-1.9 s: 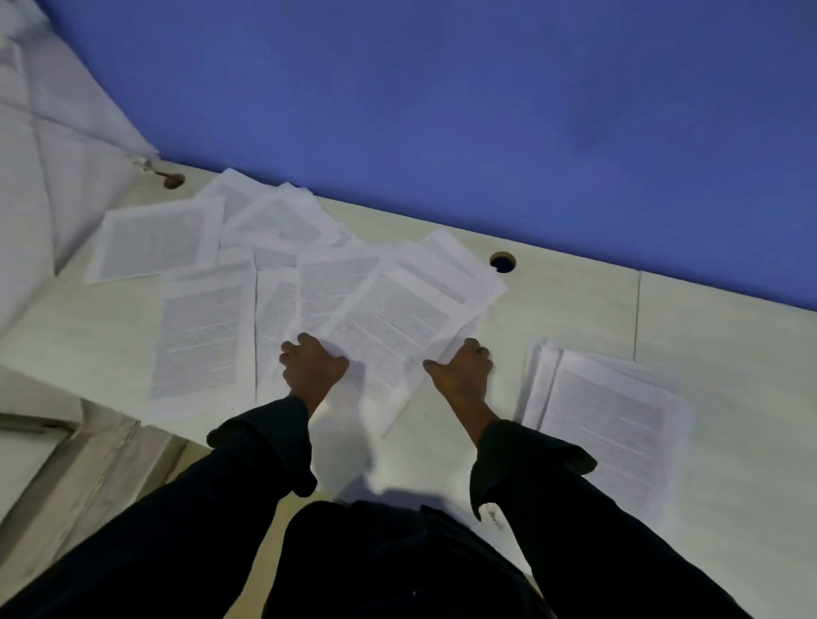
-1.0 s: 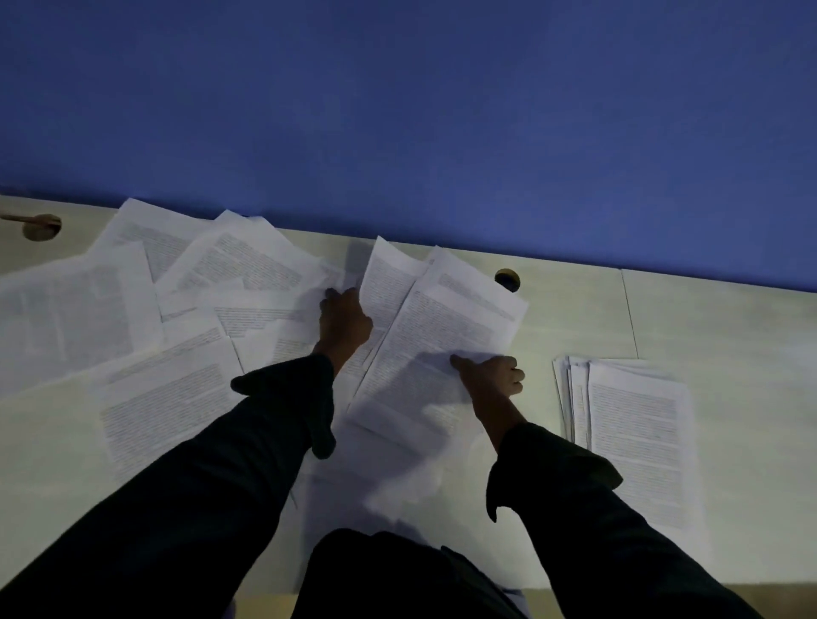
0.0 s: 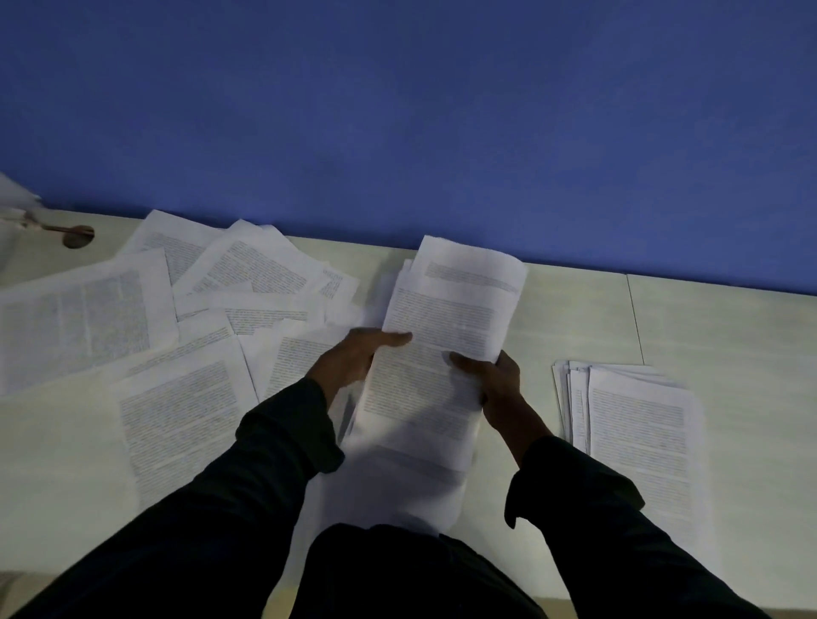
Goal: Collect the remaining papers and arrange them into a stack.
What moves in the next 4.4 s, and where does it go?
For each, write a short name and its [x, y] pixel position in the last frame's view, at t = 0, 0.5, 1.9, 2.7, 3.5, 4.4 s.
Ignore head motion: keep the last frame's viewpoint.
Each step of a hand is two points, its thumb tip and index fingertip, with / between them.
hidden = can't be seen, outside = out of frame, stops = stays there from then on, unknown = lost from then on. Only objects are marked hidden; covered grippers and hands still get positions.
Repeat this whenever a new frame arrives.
bundle of printed papers: [431, 364] [402, 359] [392, 381] [429, 404] [547, 386] [639, 476]
left hand: [415, 341]/[412, 341] [379, 364]/[371, 353] [338, 382]/[348, 370] [352, 340]/[368, 351] [506, 423]/[497, 381] [614, 412]/[600, 392]
right hand: [446, 361]/[461, 349] [465, 422]/[451, 422] [440, 421]/[436, 409] [478, 415]/[478, 381] [575, 407]/[583, 390] [701, 556]/[703, 552]

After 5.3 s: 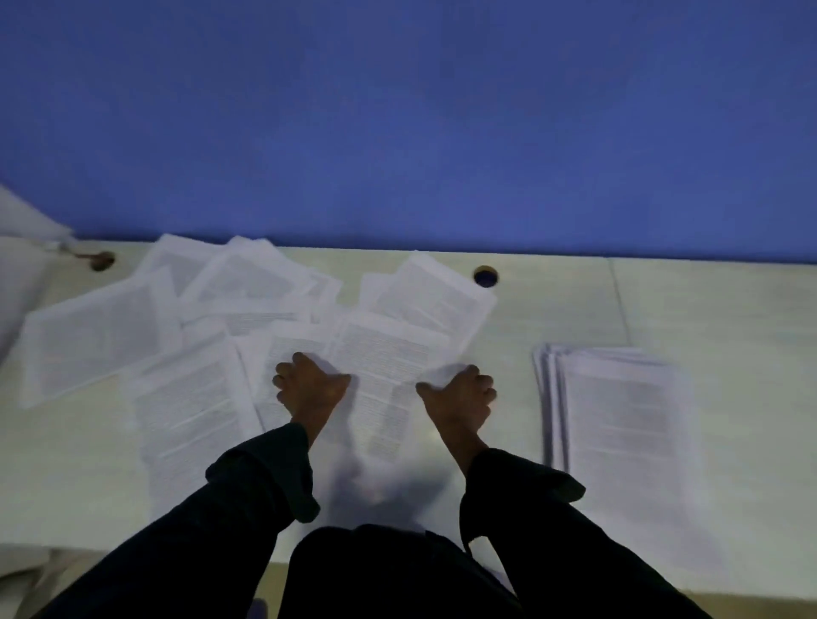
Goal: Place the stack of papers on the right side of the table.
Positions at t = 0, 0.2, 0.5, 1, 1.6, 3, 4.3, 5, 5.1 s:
bundle of printed papers: [383, 383] [363, 390] [351, 377] [348, 380] [345, 383] [393, 289] [397, 384] [399, 406] [405, 403]
left hand: [354, 382]/[308, 371] [349, 369]/[300, 363] [322, 355]/[277, 354] [311, 354]/[266, 363] [330, 365]/[329, 350] [355, 303]/[361, 282] [335, 379]/[330, 359] [382, 399]/[390, 365] [378, 387]/[384, 361]
right hand: [418, 388]/[461, 378] [370, 362]/[447, 359] [360, 366]/[425, 356] [373, 361]/[428, 366] [349, 382]/[372, 366] [413, 323]/[417, 301] [458, 375]/[466, 369] [420, 392]/[428, 364] [421, 380]/[433, 356]

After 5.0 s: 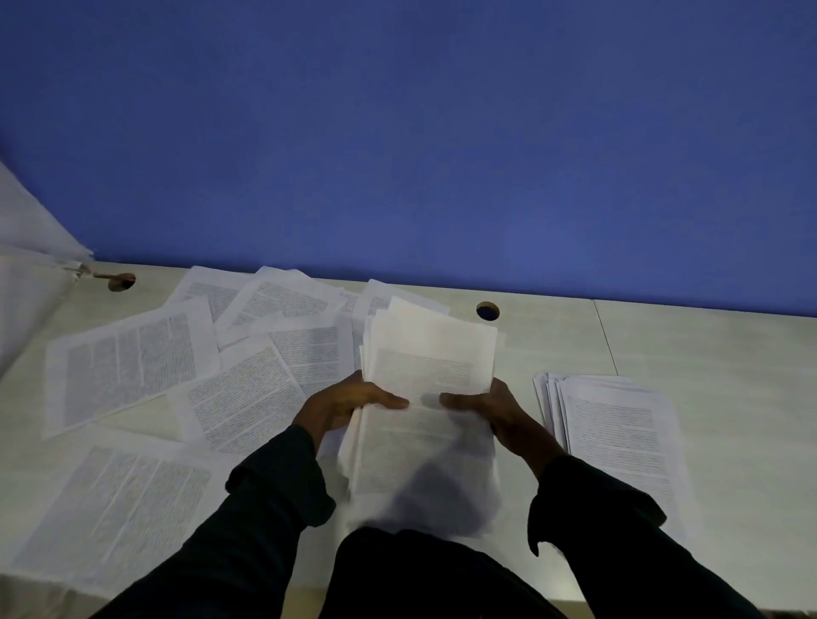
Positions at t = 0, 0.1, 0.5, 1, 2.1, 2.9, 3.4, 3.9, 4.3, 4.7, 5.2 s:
bundle of printed papers: [424, 415] [428, 413] [410, 419] [412, 412] [423, 426] [432, 419] [446, 430] [494, 421] [617, 473] [598, 439] [598, 439]
left hand: [408, 407]/[413, 378] [403, 397]/[406, 375] [380, 400]/[368, 393] [369, 385]/[369, 392] [372, 411]/[381, 399] [404, 373]/[401, 382] [431, 443]/[440, 412] [475, 388]/[470, 385] [585, 460]/[583, 448] [534, 432]/[526, 428] [266, 435]/[251, 439]
right hand: [443, 400]/[447, 378] [444, 390]/[451, 371] [451, 428]/[455, 418] [476, 414]/[460, 411] [473, 434]/[473, 422] [467, 413]/[456, 403] [478, 431]/[471, 413] [530, 447]/[529, 434] [666, 490]/[675, 486] [602, 433]/[605, 421] [390, 397]/[393, 376]

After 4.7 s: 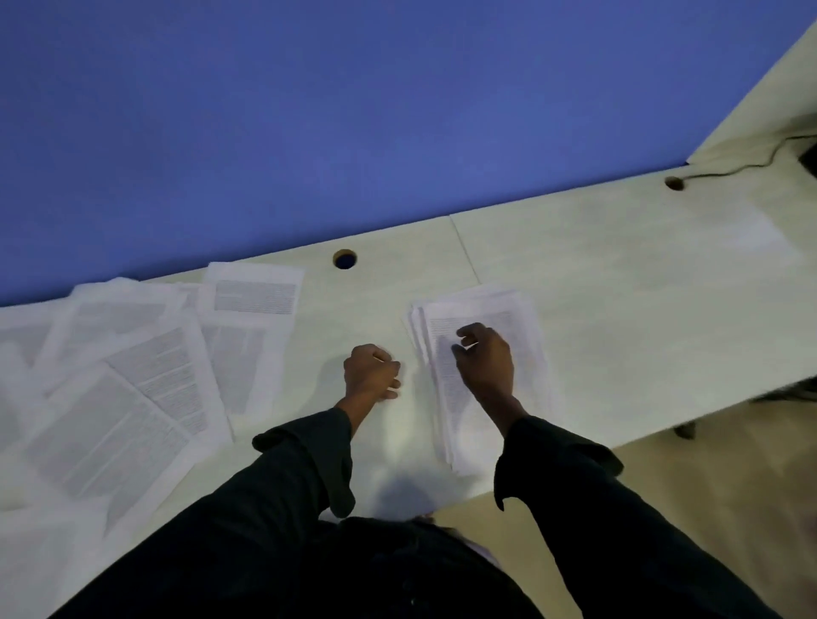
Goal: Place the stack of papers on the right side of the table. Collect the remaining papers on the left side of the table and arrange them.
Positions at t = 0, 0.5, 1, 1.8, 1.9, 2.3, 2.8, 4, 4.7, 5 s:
loose sheaf of printed papers: [102, 440] [102, 440] [119, 449] [128, 428] [130, 437] [137, 417] [118, 420] [88, 428] [99, 422] [104, 402]
left hand: [398, 369]/[391, 367] [113, 469]/[100, 479] outside [55, 532]/[60, 521] [61, 524]/[65, 514] [79, 456]/[74, 458] outside [0, 450]/[2, 429] outside [27, 372]/outside
right hand: [457, 349]/[458, 337] [247, 383]/[249, 360] [130, 462]/[160, 396] [208, 411]/[196, 412] [202, 413]/[190, 412] [140, 405]/[164, 393] [131, 418]/[197, 371] [105, 407]/[126, 386] [114, 413]/[118, 396] [109, 403]/[124, 386]

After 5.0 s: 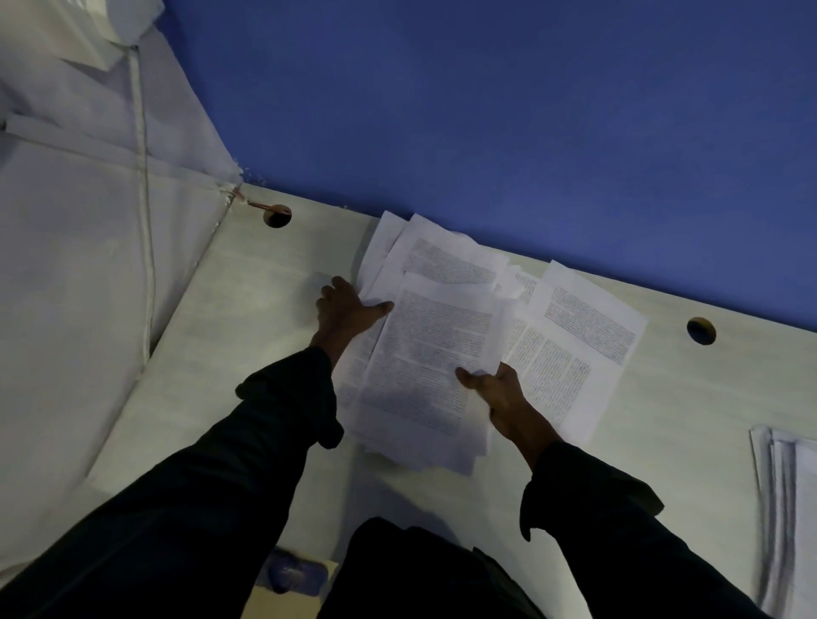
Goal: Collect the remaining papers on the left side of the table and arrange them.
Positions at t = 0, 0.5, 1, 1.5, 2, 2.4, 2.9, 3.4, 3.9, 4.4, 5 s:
loose sheaf of printed papers: [428, 357] [422, 345] [426, 356] [413, 357] [397, 365] [399, 362] [416, 361] [428, 353] [429, 358] [445, 376] [441, 362]
left hand: [395, 302]/[334, 282] [389, 327]/[368, 316] [377, 346]/[363, 332] [373, 351]/[363, 337] [351, 351]/[342, 340] [363, 368]/[349, 349] [387, 385]/[383, 372] [400, 389]/[399, 382] [398, 396]/[391, 372] [415, 391]/[406, 379] [422, 376]/[405, 360]
right hand: [455, 373]/[461, 358] [474, 358]/[481, 349] [472, 375]/[479, 360] [455, 364]/[457, 349] [476, 384]/[472, 375] [490, 377]/[490, 374] [513, 370]/[510, 373] [514, 409]/[513, 400] [549, 370]/[534, 360] [530, 357]/[512, 362] [476, 392]/[479, 380]

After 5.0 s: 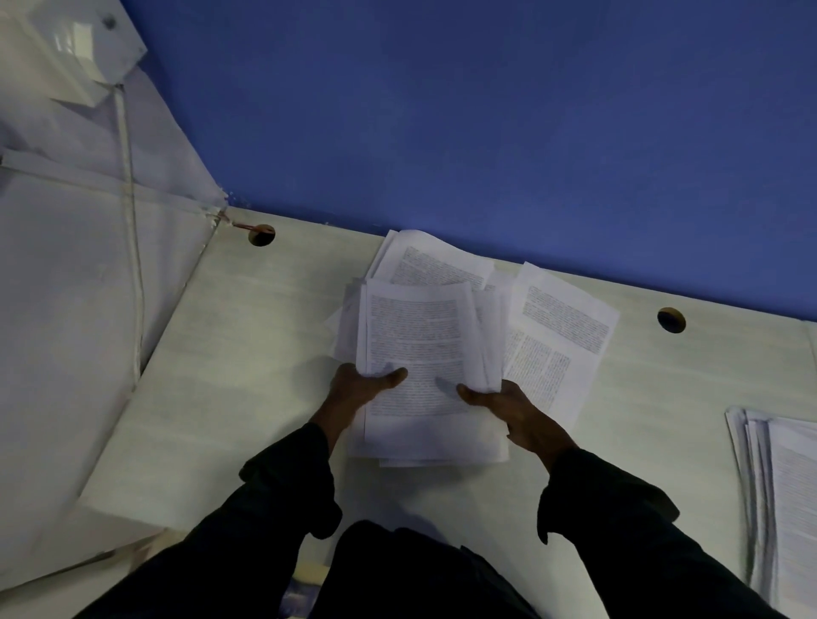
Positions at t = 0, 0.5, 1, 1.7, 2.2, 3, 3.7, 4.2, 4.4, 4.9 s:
loose sheaf of printed papers: [424, 364] [423, 335] [423, 322] [355, 359] [315, 316] [405, 357] [427, 385] [417, 380] [421, 380] [394, 388]
left hand: [404, 376]/[389, 364] [394, 333]/[374, 318] [407, 303]/[375, 298] [334, 348]/[330, 338] [316, 328]/[317, 327] [382, 327]/[378, 327] [405, 351]/[399, 337] [399, 356]/[396, 339] [401, 357]/[396, 340] [371, 365]/[372, 343]
right hand: [457, 388]/[460, 378] [454, 344]/[462, 332] [438, 332]/[451, 321] [468, 330]/[482, 317] [427, 345]/[485, 346] [487, 362]/[515, 303] [500, 324]/[513, 327] [484, 355]/[478, 336] [465, 329]/[456, 328] [458, 338]/[465, 299]

